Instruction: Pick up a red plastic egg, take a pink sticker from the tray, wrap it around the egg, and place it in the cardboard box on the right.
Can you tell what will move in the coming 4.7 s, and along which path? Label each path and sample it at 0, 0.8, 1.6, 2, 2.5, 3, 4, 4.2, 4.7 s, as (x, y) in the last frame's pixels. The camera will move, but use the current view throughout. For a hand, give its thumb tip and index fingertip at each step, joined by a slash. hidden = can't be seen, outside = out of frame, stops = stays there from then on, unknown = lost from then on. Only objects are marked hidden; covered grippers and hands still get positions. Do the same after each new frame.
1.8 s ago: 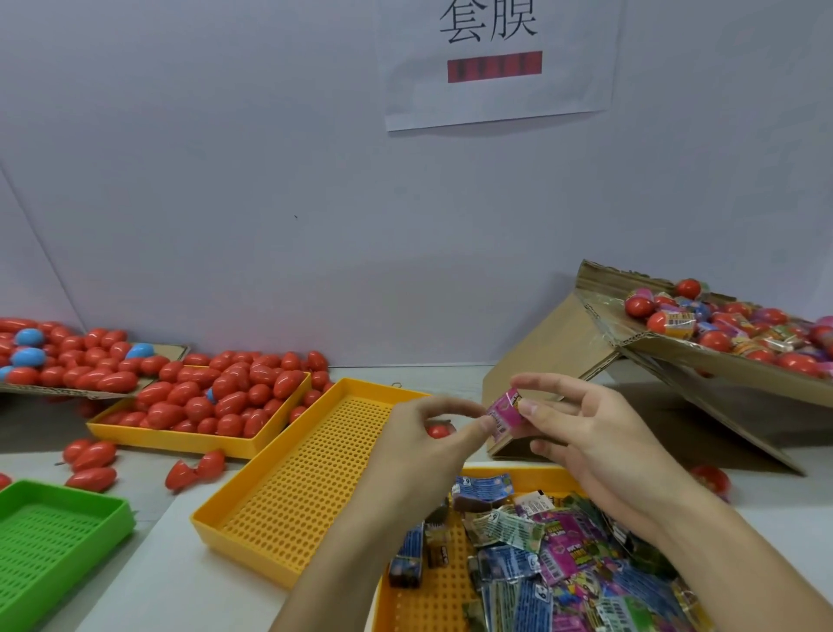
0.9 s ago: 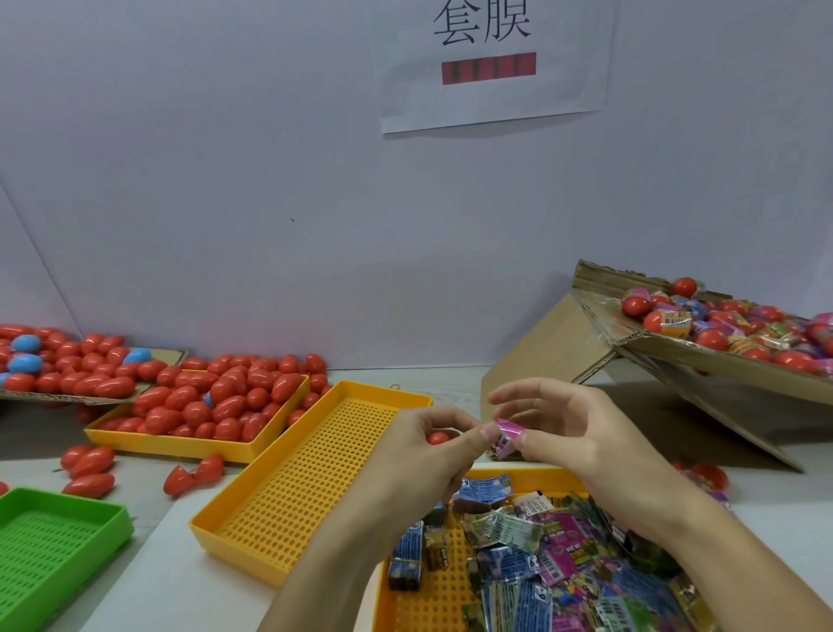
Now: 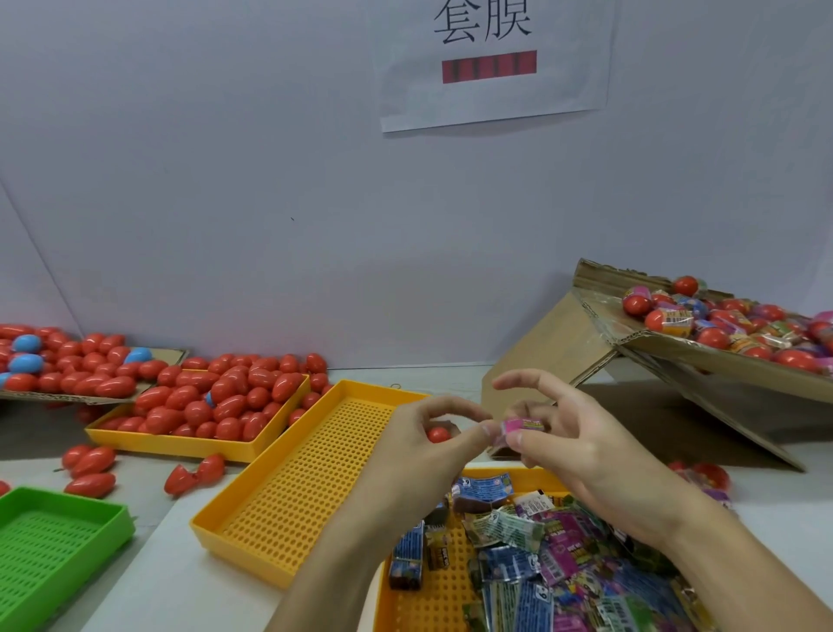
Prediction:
red plastic egg: (439, 435) (427, 422) (442, 430) (458, 419) (476, 421) (477, 419) (488, 425) stops
pink sticker sleeve: (517, 431) (480, 413) (497, 419) (509, 411) (500, 409) (492, 405) (504, 424) stops
left hand: (500, 416)/(498, 422) (465, 392)/(476, 402) (487, 407)/(486, 404) (482, 416)/(473, 395) (506, 430)/(476, 404) (509, 430)/(480, 408) (493, 429)/(469, 386) (497, 433)/(470, 388) (500, 433)/(470, 392)
right hand: (499, 438)/(486, 382) (494, 412)/(483, 383) (503, 412)/(487, 418) (513, 400)/(503, 401) (502, 403)/(495, 398) (497, 410)/(512, 374) (508, 398)/(513, 373) stops

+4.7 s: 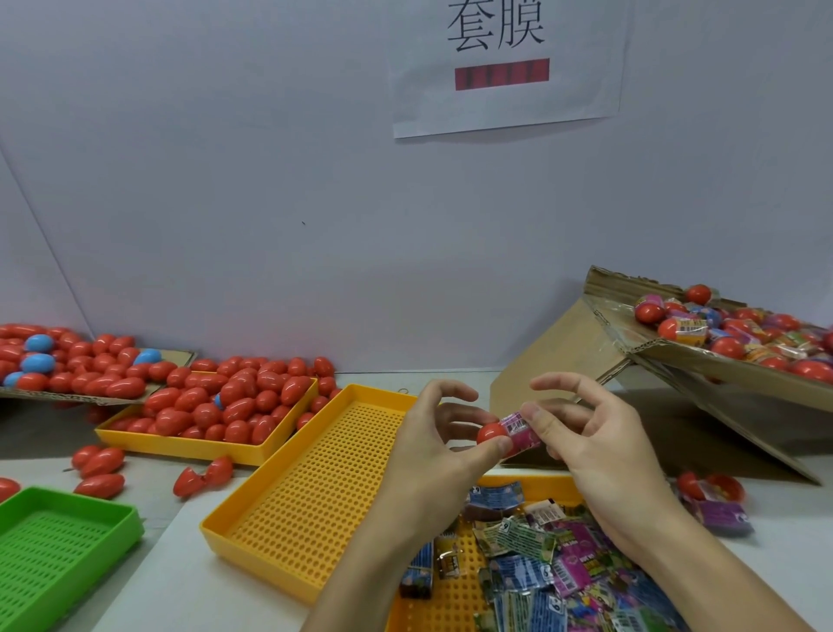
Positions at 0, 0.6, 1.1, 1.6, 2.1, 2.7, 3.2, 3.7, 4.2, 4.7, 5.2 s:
red plastic egg: (502, 435) (499, 436) (494, 418) (492, 420) (493, 415) (491, 409) (501, 409) (488, 410) (498, 410) (503, 410) (492, 418)
pink sticker sleeve: (519, 433) (512, 434) (503, 412) (499, 411) (501, 407) (499, 401) (507, 405) (496, 400) (501, 406) (505, 408) (494, 412)
left hand: (512, 441)/(482, 399) (518, 434)/(499, 396) (502, 413)/(490, 394) (512, 413)/(503, 406) (508, 403)/(501, 399) (507, 393)/(518, 387) (501, 391)/(522, 377) (517, 399)/(527, 385) (489, 390)/(521, 406) (490, 394)/(513, 394) (516, 413)/(520, 433)
right hand: (523, 405)/(526, 383) (514, 411)/(521, 386) (473, 454)/(493, 380) (476, 457)/(491, 380) (480, 450)/(502, 383) (478, 444)/(514, 368) (481, 441)/(529, 359) (483, 447)/(521, 368) (478, 450)/(519, 377) (481, 443)/(525, 380) (482, 458)/(511, 386)

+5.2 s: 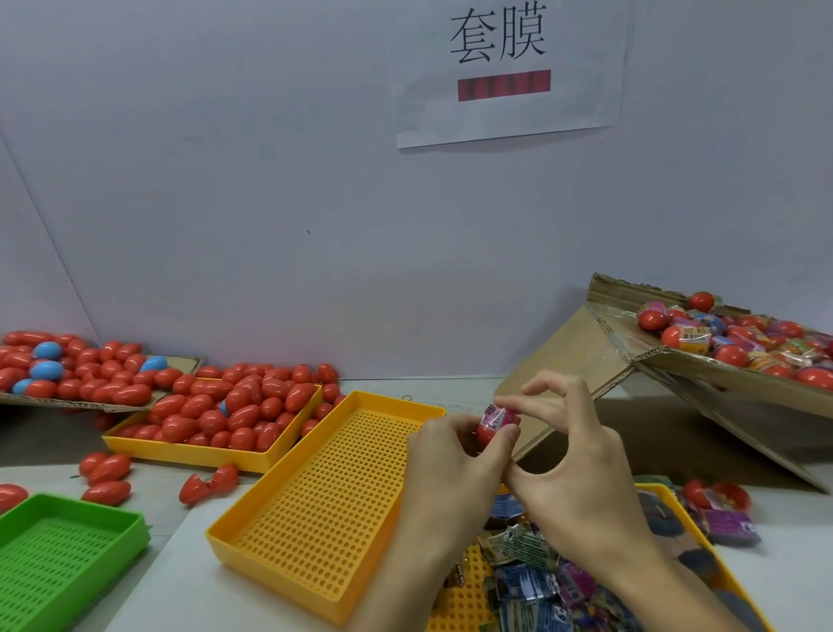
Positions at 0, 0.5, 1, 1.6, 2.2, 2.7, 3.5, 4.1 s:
left hand: (520, 420)/(524, 441) (508, 415)/(523, 421) (510, 406)/(503, 385) (509, 408)/(520, 395) (512, 412)/(528, 414) (491, 408)/(529, 415) (493, 408)/(518, 422) (496, 408)/(522, 419)

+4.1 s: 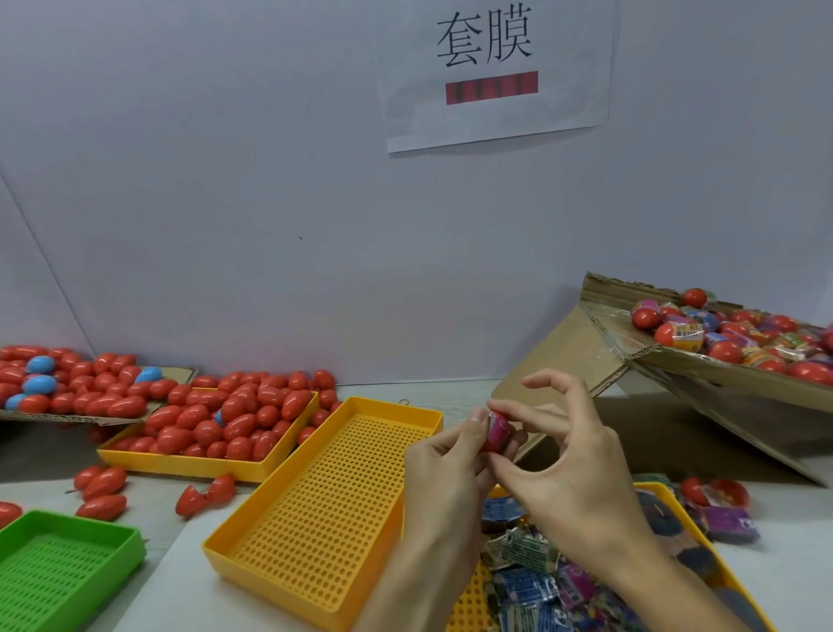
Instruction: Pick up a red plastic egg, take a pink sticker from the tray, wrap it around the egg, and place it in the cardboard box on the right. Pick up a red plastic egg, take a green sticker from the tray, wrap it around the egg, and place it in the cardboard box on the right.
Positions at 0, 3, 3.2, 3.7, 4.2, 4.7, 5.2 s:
red plastic egg: hidden hidden (393, 349) (439, 442) (436, 438) (445, 446) (448, 457)
green sticker sleeve: (528, 551) (528, 551) (528, 551) (517, 546) (533, 528) (516, 470) (500, 465)
left hand: (491, 411)/(517, 421) (345, 371)/(344, 370) (398, 348)/(386, 350) (430, 425)/(448, 418) (429, 418)/(444, 408) (485, 417)/(493, 446) (499, 449)/(495, 457)
right hand: (481, 467)/(512, 389) (495, 459)/(478, 453) (508, 452)/(494, 466) (490, 531)/(524, 534) (505, 541)/(532, 533) (497, 441)/(500, 472) (494, 438)/(478, 451)

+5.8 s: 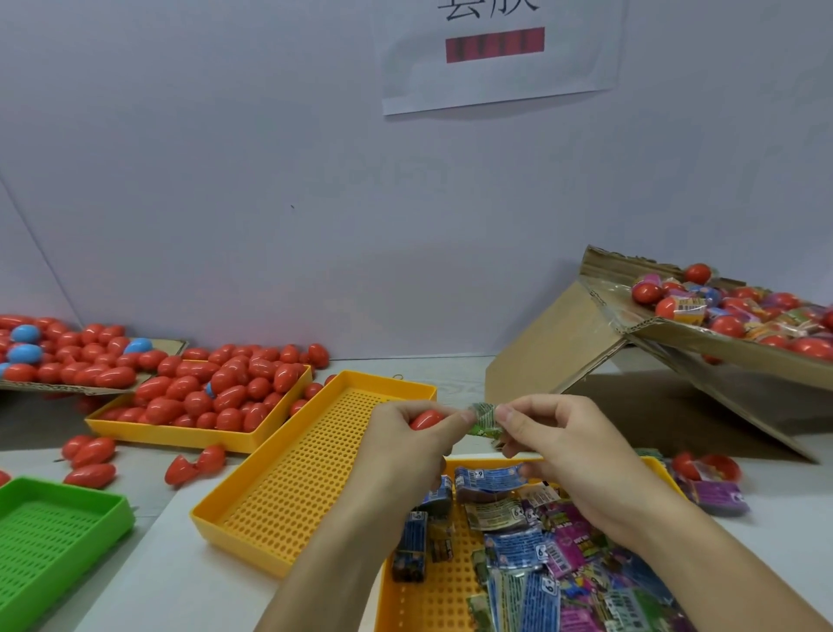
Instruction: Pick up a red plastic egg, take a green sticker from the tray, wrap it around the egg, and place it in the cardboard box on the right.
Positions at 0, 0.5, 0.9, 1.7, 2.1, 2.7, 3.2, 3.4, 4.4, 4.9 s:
red plastic egg: (428, 421) (437, 423) (431, 419) (441, 427) (446, 431) (447, 431) (440, 409) (450, 412) (465, 415) (466, 417)
green sticker sleeve: (485, 420) (490, 416) (482, 425) (474, 428) (481, 431) (478, 435) (497, 405) (497, 398) (484, 403) (487, 408)
left hand: (479, 407)/(474, 424) (487, 420)/(487, 411) (473, 408)/(478, 424) (473, 407)/(478, 416) (477, 411)/(480, 415) (476, 413)/(478, 419) (457, 403)/(464, 401) (464, 417)/(469, 394) (475, 426)/(474, 395) (490, 417)/(481, 396)
right hand: (492, 409)/(484, 419) (494, 402)/(474, 412) (491, 418)/(481, 404) (472, 417)/(480, 394) (479, 422)/(482, 388) (475, 444)/(472, 456) (504, 408)/(494, 413) (502, 399)/(499, 399) (487, 420)/(481, 408) (495, 401)/(488, 404)

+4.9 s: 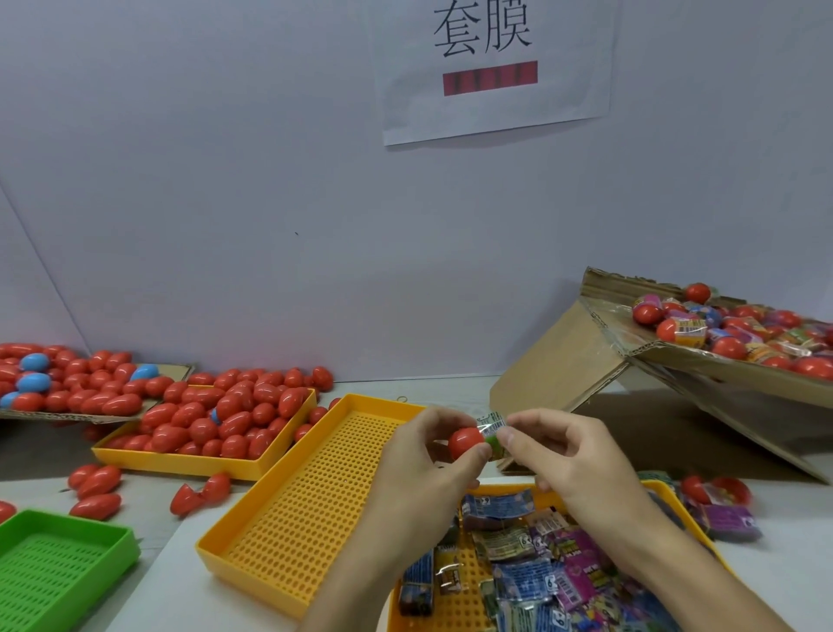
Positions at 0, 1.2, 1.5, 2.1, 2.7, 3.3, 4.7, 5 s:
green sticker sleeve: (492, 434) (505, 445) (503, 445) (504, 446) (499, 440) (490, 424) (499, 438) (494, 439)
left hand: (495, 443)/(485, 421) (508, 466)/(487, 434) (508, 467)/(486, 434) (505, 467)/(489, 433) (510, 445)/(491, 424) (495, 431)/(485, 412) (509, 459)/(496, 425) (509, 457)/(499, 422)
right hand: (499, 428)/(493, 430) (511, 425)/(493, 425) (510, 424)/(494, 417) (511, 426)/(493, 423) (510, 432)/(495, 424) (497, 438)/(491, 412) (510, 423)/(495, 422) (499, 432)/(492, 436)

